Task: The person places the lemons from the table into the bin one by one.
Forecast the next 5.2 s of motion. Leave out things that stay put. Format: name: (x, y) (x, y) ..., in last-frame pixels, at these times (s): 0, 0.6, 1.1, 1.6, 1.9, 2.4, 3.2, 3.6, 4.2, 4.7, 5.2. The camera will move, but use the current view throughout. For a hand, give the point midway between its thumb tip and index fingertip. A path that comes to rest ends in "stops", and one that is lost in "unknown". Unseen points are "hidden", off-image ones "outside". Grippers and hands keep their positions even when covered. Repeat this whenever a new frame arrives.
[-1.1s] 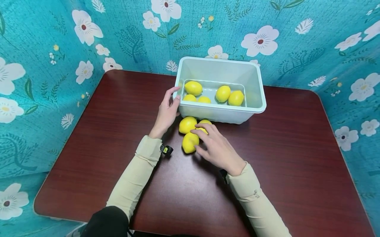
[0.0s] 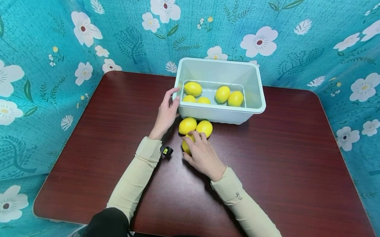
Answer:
yellow lemon: (190, 144) (192, 149) (195, 151) (194, 151) (194, 150) (195, 151) (195, 149) (197, 145) (201, 137) (204, 132) (211, 122)
right hand: (187, 145) (189, 153) (193, 154) (192, 154) (192, 154) (193, 154) (193, 152) (195, 147) (199, 137) (204, 131) (211, 122)

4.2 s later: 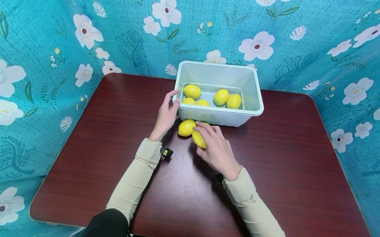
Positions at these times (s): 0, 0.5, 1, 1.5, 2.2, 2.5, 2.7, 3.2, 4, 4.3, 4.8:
yellow lemon: (201, 138) (205, 132) (211, 122) (221, 113) (234, 99) (232, 97) (230, 97) (229, 97) (227, 98) (217, 108) hidden
right hand: (199, 138) (204, 132) (211, 123) (221, 112) (234, 97) (232, 96) (231, 95) (229, 96) (229, 98) (230, 97) (228, 101)

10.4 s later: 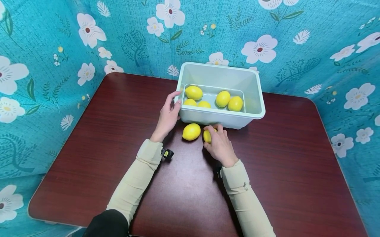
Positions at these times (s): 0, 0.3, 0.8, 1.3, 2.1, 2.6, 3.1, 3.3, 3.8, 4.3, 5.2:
yellow lemon: (211, 136) (211, 136) (211, 135) (212, 134) (213, 132) (216, 129) (219, 126) (220, 125) (230, 115) (244, 105) (249, 101)
right hand: (208, 136) (209, 136) (209, 135) (210, 133) (212, 130) (215, 128) (217, 125) (220, 123) (230, 112) (244, 102) (250, 97)

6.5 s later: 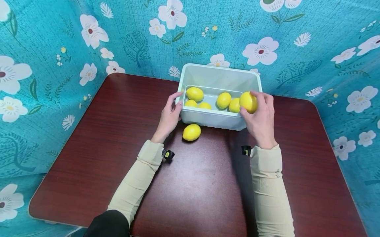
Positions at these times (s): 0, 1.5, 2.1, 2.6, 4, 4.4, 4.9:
right hand: (250, 100) (250, 101) (246, 99) (225, 109) (191, 135) stops

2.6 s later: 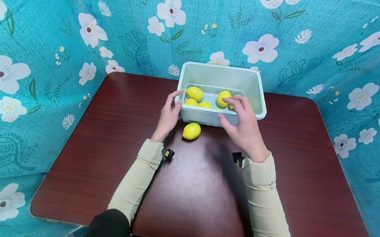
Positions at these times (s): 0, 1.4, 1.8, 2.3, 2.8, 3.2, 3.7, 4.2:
yellow lemon: (192, 131) (191, 132) (190, 131) (190, 133) (192, 136) (201, 137) stops
right hand: (225, 108) (191, 134) (192, 135) (192, 135) (195, 137) (203, 137) stops

